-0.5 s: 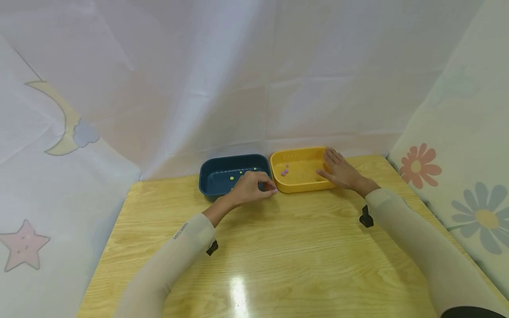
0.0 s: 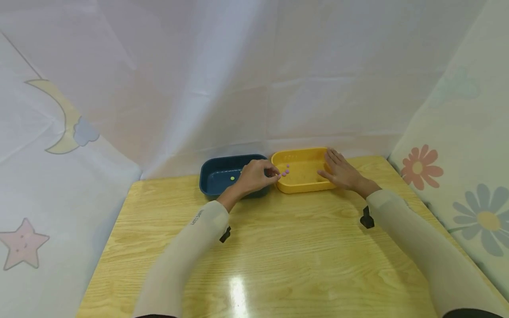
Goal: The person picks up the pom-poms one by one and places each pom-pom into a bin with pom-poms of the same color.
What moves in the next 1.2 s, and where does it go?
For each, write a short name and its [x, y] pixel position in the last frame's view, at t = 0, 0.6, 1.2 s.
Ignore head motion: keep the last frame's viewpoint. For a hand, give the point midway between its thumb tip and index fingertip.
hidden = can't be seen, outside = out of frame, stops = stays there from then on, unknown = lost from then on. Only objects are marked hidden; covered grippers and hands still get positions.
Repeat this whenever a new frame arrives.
small pink pom-pom: [279, 177] [284, 167] hidden
left hand: [285, 177] [290, 166] [289, 162]

